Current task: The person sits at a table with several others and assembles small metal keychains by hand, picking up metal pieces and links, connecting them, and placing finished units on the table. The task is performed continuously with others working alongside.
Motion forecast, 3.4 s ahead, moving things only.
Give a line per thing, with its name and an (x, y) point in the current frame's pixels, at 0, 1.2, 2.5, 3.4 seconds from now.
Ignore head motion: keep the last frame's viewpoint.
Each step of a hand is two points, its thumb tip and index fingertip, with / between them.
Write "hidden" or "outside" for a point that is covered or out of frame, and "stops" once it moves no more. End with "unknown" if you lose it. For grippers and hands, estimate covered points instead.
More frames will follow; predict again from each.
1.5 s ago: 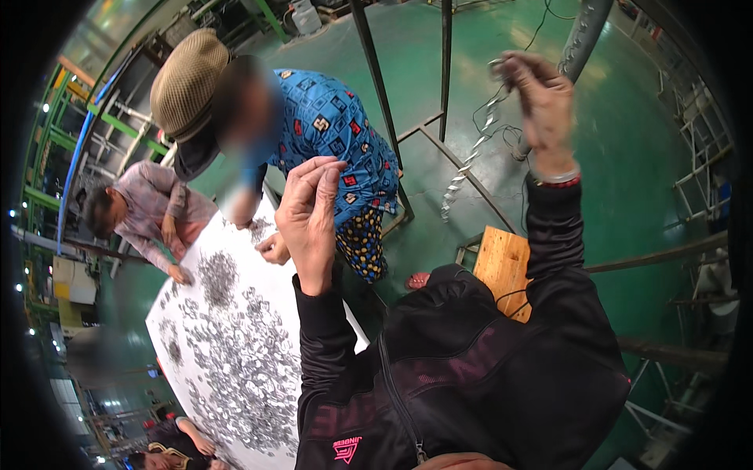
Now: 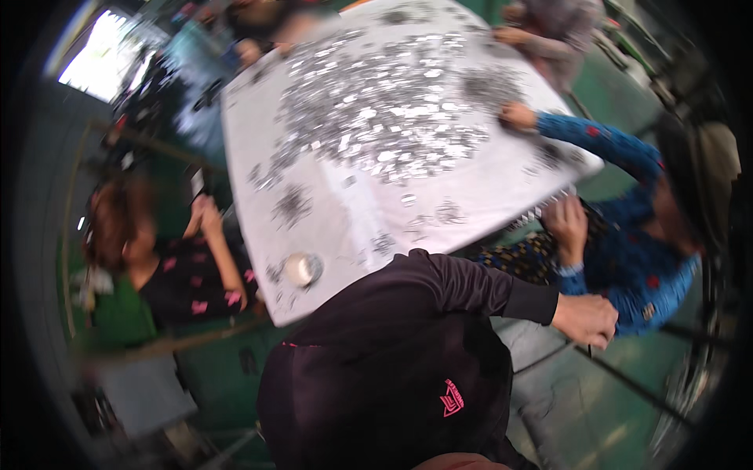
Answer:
left hand: (597, 351)/(595, 344) (337, 340)/(339, 334) (295, 383)/(296, 368) (290, 388)/(292, 374)
right hand: (634, 322)/(641, 312) (383, 348)/(376, 341) (279, 375)/(283, 369) (307, 309)/(307, 298)

